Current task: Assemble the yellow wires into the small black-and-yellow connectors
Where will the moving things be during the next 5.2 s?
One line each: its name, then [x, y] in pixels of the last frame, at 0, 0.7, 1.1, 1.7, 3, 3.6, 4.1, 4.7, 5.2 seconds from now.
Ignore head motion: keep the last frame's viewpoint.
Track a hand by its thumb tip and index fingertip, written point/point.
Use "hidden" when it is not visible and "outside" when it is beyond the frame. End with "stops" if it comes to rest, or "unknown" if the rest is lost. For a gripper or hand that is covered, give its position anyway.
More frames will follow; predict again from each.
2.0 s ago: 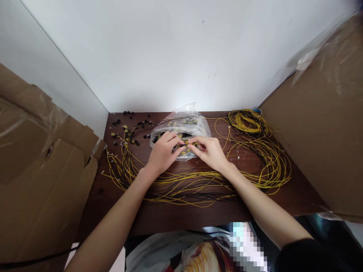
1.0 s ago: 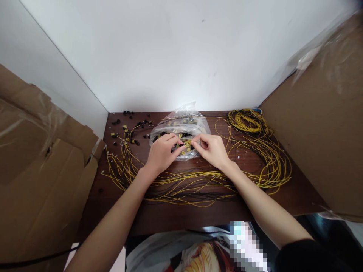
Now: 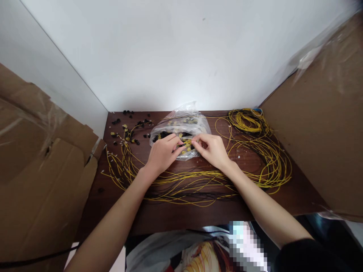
left hand: [184, 147]/[182, 147] [182, 146]/[180, 145] [185, 148]/[184, 147] [184, 144]/[185, 138] [181, 142]/[180, 133] [180, 141]/[179, 132] [180, 142]/[178, 132] [184, 144]/[183, 139] [186, 146]/[189, 142]
right hand: [194, 143]/[192, 143] [198, 147]/[186, 146] [189, 146]/[185, 146] [190, 144]/[189, 145] [194, 142]/[193, 147] [193, 145]/[190, 147] [191, 147]/[193, 151] [190, 146]/[187, 144] [190, 145]/[189, 149]

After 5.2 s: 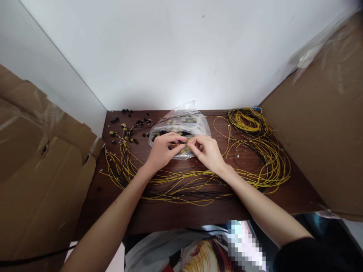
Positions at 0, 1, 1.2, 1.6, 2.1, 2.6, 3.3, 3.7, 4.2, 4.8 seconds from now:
left hand: [185, 145]/[188, 141] [186, 145]/[187, 144] [185, 145]/[187, 144] [185, 146]/[187, 145] stops

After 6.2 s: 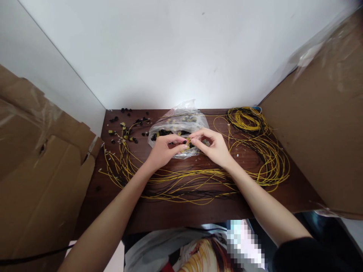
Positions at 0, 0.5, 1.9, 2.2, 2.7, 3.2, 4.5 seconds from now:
left hand: [188, 147]/[188, 144] [187, 145]/[188, 143] [190, 147]/[192, 144] [190, 145]/[192, 143] [188, 144]/[192, 141] [188, 143]/[192, 138] [185, 139]/[188, 137]
right hand: [192, 140]/[189, 139] [192, 142]/[190, 141] [193, 142]/[192, 144] [193, 142]/[193, 145] [192, 142]/[193, 144] [192, 141]/[191, 143] [184, 147]/[189, 154]

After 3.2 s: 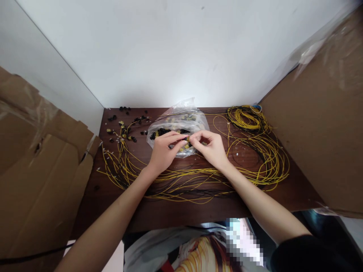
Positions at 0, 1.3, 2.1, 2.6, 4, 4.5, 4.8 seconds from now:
small black connector: [188, 140] [181, 135] [181, 135] [181, 135] [186, 140] stops
left hand: [186, 142]/[191, 137] [184, 138]/[187, 136] [185, 137]/[186, 136] [185, 138]/[186, 136] [189, 144]/[189, 141] [190, 145]/[189, 144] [191, 144]/[189, 139]
right hand: [191, 140]/[190, 142] [183, 146]/[188, 153] [185, 149]/[189, 154] [184, 150]/[190, 155] [191, 140]/[190, 142] stops

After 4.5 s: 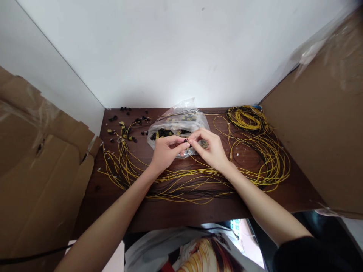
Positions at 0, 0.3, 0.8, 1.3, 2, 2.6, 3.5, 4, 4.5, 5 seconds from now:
small black connector: [187, 141] [187, 139] [182, 135] [182, 135] [186, 138] [186, 140] [186, 140] [180, 133] [185, 137] [185, 137]
left hand: [191, 146]/[189, 145] [191, 144]/[190, 139] [186, 138]/[186, 134] [185, 138]/[186, 135] [188, 141]/[187, 135] [190, 145]/[189, 139] [190, 145]/[190, 138] [182, 135]/[182, 132] [186, 139]/[187, 138] [187, 141]/[187, 137]
right hand: [190, 141]/[190, 143] [191, 140]/[191, 142] [185, 144]/[188, 149] [186, 146]/[190, 151] [190, 139]/[190, 141] [190, 141]/[189, 144] [190, 140]/[189, 143] [182, 149]/[184, 150] [185, 144]/[184, 143] [188, 142]/[186, 138]

